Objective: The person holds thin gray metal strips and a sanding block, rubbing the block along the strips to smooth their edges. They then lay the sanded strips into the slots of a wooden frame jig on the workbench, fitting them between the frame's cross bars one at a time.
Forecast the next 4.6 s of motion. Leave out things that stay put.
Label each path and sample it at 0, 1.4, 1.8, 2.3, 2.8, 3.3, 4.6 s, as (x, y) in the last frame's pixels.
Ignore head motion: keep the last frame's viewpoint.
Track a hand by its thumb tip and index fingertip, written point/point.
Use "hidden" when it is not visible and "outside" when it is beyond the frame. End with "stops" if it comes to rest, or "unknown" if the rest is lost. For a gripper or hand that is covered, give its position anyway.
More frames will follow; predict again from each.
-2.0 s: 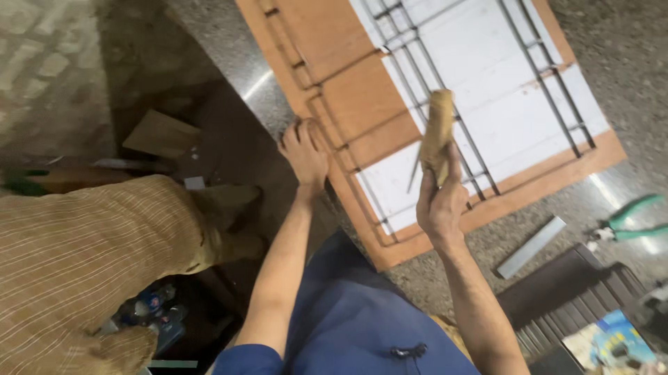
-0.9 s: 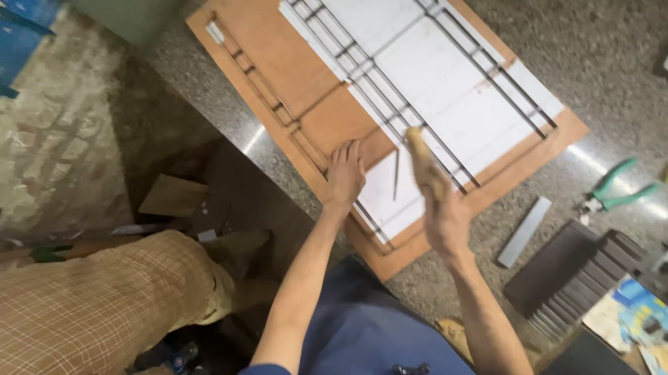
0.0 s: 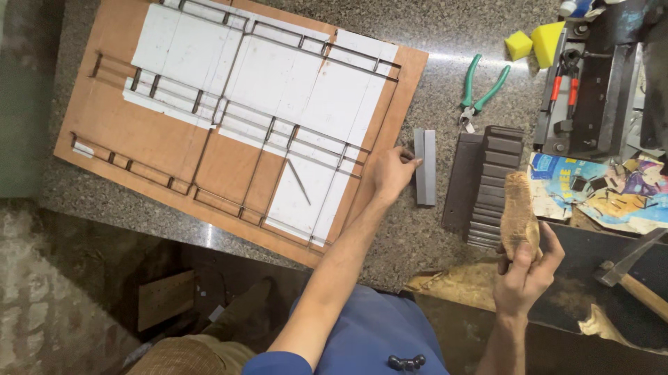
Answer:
wooden block: (519, 216) (292, 179) (295, 181) (294, 182) (293, 186) (292, 182) (232, 124)
gray metal strip: (419, 156) (215, 138) (217, 138) (219, 142) (215, 138) (195, 147) (215, 145)
left hand: (420, 161)/(412, 159) (222, 152)/(224, 142) (227, 157)/(227, 144) (227, 153)/(227, 143) (223, 150)/(222, 137) (216, 153)/(203, 140) (227, 144)/(227, 134)
right hand: (527, 243)/(543, 225) (300, 186)/(303, 173) (305, 188)/(306, 174) (304, 191)/(304, 175) (302, 197)/(303, 180) (298, 193)/(303, 173) (252, 147)/(237, 123)

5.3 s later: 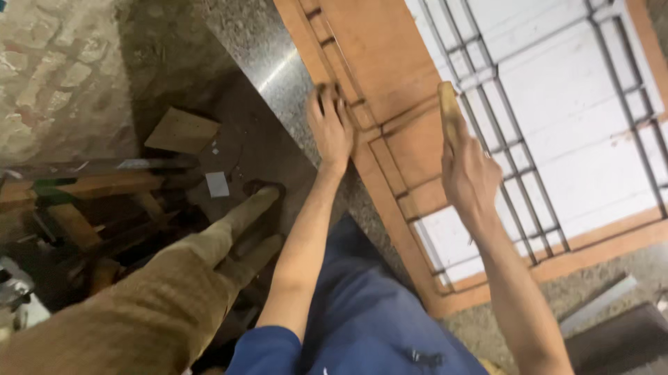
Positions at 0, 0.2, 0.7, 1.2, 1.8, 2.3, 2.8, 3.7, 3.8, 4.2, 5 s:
wooden block: (451, 120) (409, 143) (413, 158) (404, 154) (470, 118) (535, 233) (553, 276) (542, 281) (545, 282) (584, 309) outside
small white paper scrap: hidden hidden hidden hidden hidden hidden hidden (452, 26) (406, 77) (352, 180) (352, 180)
left hand: (337, 100)/(326, 84) (340, 101)/(332, 84) (338, 97)/(332, 80) (341, 97)/(333, 82) (339, 97)/(332, 79) (453, 95)/(460, 80) (452, 81)/(460, 76) (451, 39)/(458, 33) (407, 84)/(414, 79) (472, 212)/(480, 205) (597, 300)/(602, 303)
right hand: (446, 147)/(461, 117) (426, 172)/(422, 156) (416, 179)/(410, 165) (418, 185)/(417, 164) (465, 144)/(480, 115) (535, 255)/(557, 240) (551, 299)/(569, 288) (541, 307)/(560, 294) (543, 308)/(564, 296) (574, 332)/(599, 324) outside

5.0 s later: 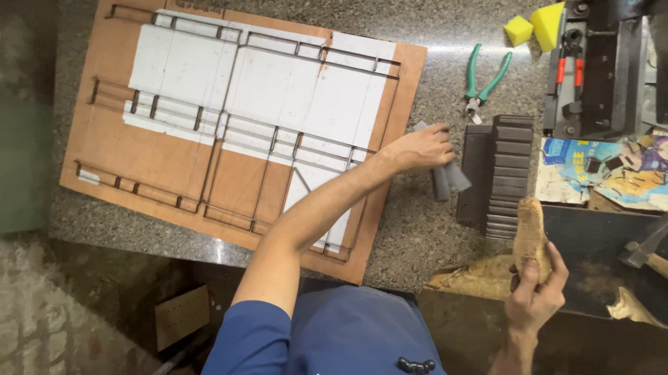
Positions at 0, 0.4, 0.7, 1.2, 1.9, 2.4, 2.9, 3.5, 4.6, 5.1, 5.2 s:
wooden block: (530, 240) (494, 190) (410, 165) (301, 179) (292, 162) (211, 161) (247, 143) (176, 105) (186, 157) (175, 144) (186, 141)
gray metal strip: (444, 161) (290, 141) (238, 176) (249, 165) (238, 186) stops
gray metal strip: (444, 161) (280, 144) (217, 172) (229, 162) (169, 144) (112, 156) (170, 153) (175, 152) (133, 177) stops
left hand: (443, 154)/(448, 152) (292, 155)/(282, 149) (225, 166)/(225, 167) (258, 183)/(253, 178) (205, 165)/(199, 162) (163, 169)/(152, 160) (204, 163)/(203, 153) (217, 168)/(212, 160) (142, 198)/(128, 195) (150, 197)/(132, 188) (149, 197)/(133, 188)
right hand: (536, 261)/(550, 246) (500, 215)/(513, 201) (424, 188)/(430, 173) (310, 194)/(312, 176) (304, 174)/(301, 158) (232, 174)/(220, 154) (262, 149)/(256, 133) (200, 127)/(175, 110) (219, 163)/(190, 151) (201, 160)/(176, 141) (199, 161)/(178, 147)

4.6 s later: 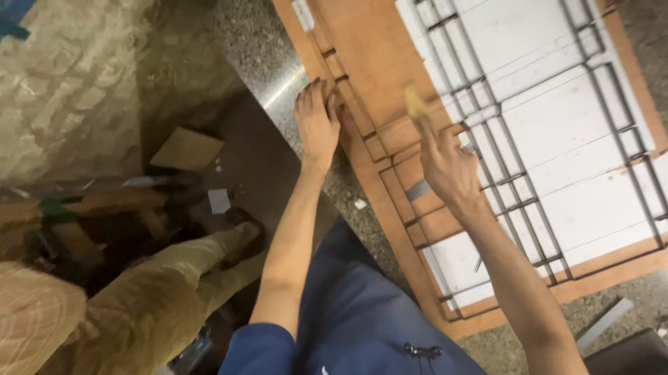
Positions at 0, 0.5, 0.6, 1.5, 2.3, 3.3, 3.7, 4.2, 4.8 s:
wooden block: (421, 115) (440, 104) (455, 116) (431, 108) (393, 119) (411, 121) (418, 127) (459, 122) (528, 121)
right hand: (437, 147)/(439, 121) (436, 137)/(450, 107) (436, 139)/(447, 116) (432, 142)/(439, 113) (414, 152)/(418, 127) (420, 146)/(416, 114) (418, 154)/(420, 118) (457, 148)/(473, 114) (502, 155)/(546, 131)

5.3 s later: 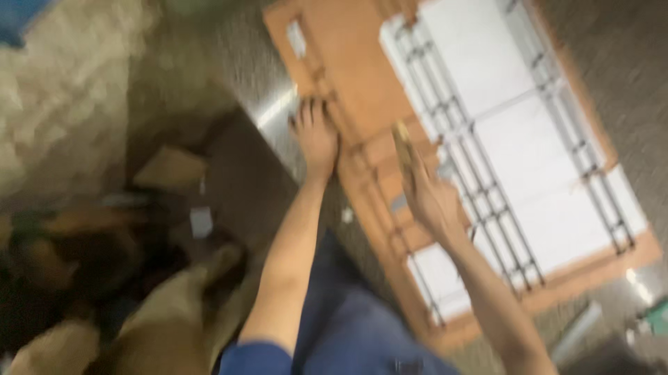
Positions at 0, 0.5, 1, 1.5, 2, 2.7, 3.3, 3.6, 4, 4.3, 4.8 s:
wooden block: (405, 156) (456, 135) (407, 165) (429, 142) (401, 171) (470, 166) (432, 206) outside outside outside (517, 280)
gray metal strip: hidden hidden hidden hidden hidden hidden hidden hidden (571, 360) (604, 366) (418, 163)
gray metal strip: hidden hidden hidden hidden hidden hidden hidden hidden (555, 347) (583, 351) (408, 159)
left hand: (324, 112)/(319, 91) (328, 120)/(321, 96) (327, 114)/(322, 92) (344, 116)/(344, 106) (353, 113)/(355, 108) (380, 134)/(387, 119) (400, 123)/(408, 112) (547, 306)/(556, 310) (565, 335)/(564, 336) (570, 317)/(583, 325) (404, 161)/(401, 155)
right hand: (412, 183)/(419, 149) (455, 171)/(467, 144) (417, 183)/(421, 155) (424, 175)/(437, 148) (410, 194)/(413, 165) (461, 192)/(478, 175) (443, 233)/(451, 216) outside outside outside (521, 307)/(526, 295)

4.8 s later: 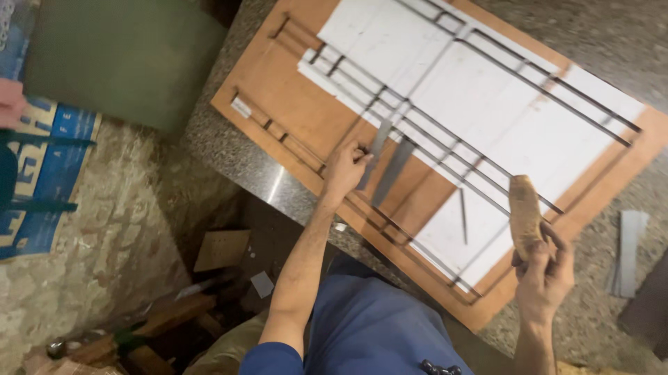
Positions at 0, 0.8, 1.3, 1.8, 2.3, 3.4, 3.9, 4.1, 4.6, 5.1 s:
wooden block: (525, 217) (390, 159) (388, 143) (335, 79) (339, 76) (337, 51) (346, 58) (326, 71) (333, 72) (317, 72)
gray metal strip: (374, 153) (350, 156) stops
gray metal strip: (374, 153) (307, 106) (322, 108) (325, 108) (326, 105) (309, 109) (322, 107) (322, 105) (319, 106) (316, 103)
left hand: (371, 156)/(367, 152) (305, 120)/(298, 111) (316, 119)/(319, 111) (317, 123)/(321, 111) (323, 117)/(324, 101) (303, 128)/(291, 112) (310, 126)/(310, 119) (312, 125)/(313, 115) (311, 124)/(313, 118) (310, 116)/(300, 95)
right hand: (539, 242)/(544, 228) (391, 168)/(403, 157) (386, 155)/(398, 146) (340, 99)/(336, 75) (345, 100)/(344, 81) (348, 79)/(349, 52) (360, 90)/(349, 63) (341, 88)/(332, 71) (338, 90)/(332, 72) (333, 101)/(323, 75)

